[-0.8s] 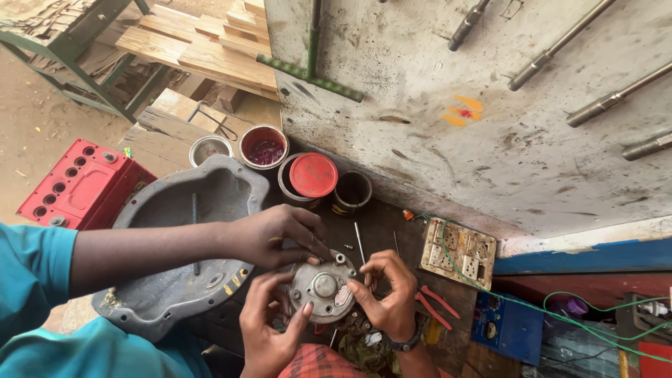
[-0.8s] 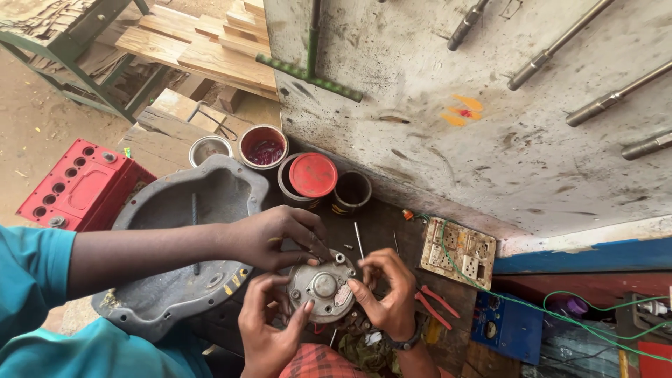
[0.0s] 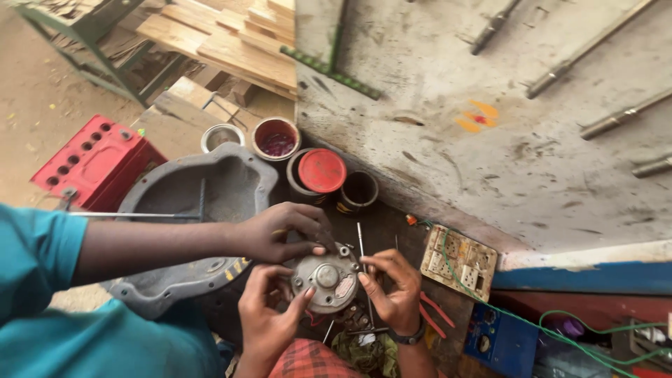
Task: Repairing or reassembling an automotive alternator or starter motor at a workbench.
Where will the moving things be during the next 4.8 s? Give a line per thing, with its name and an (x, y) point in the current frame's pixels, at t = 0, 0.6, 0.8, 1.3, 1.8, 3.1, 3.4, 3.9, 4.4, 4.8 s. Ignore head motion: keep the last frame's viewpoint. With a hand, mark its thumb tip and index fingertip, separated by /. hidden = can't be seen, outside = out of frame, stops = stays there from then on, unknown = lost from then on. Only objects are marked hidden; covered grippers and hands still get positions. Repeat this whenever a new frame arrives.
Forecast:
left hand: (309, 288)/(295, 274) (307, 290)/(294, 283) (308, 291)/(300, 280) (306, 291)/(302, 282) (310, 287)/(302, 281) (300, 299)/(303, 277) (305, 288)/(295, 279) (310, 300)/(307, 280) (301, 290)/(301, 276) (315, 286)/(302, 276)
right hand: (362, 272)/(364, 263) (356, 272)/(357, 262) (353, 269)/(362, 265) (354, 274)/(364, 271) (348, 268)/(369, 266) (350, 277)/(367, 283) (356, 270)/(371, 268) (351, 257)/(365, 266) (357, 269)/(375, 264) (353, 266)/(371, 271)

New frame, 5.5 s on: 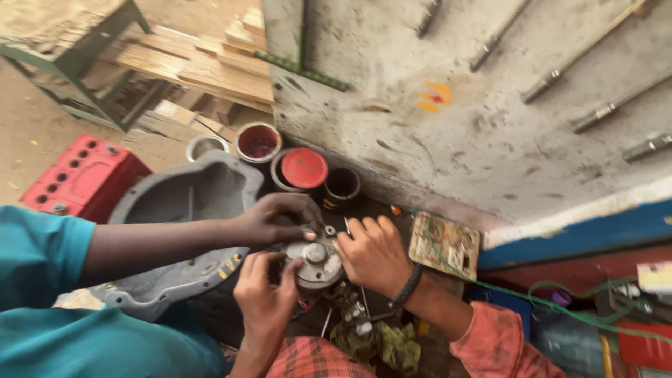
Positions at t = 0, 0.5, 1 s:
left hand: (295, 261)/(284, 252) (299, 262)/(297, 247) (307, 261)/(292, 241)
right hand: (335, 244)/(349, 244) (342, 233)/(354, 248) (377, 277)/(379, 289)

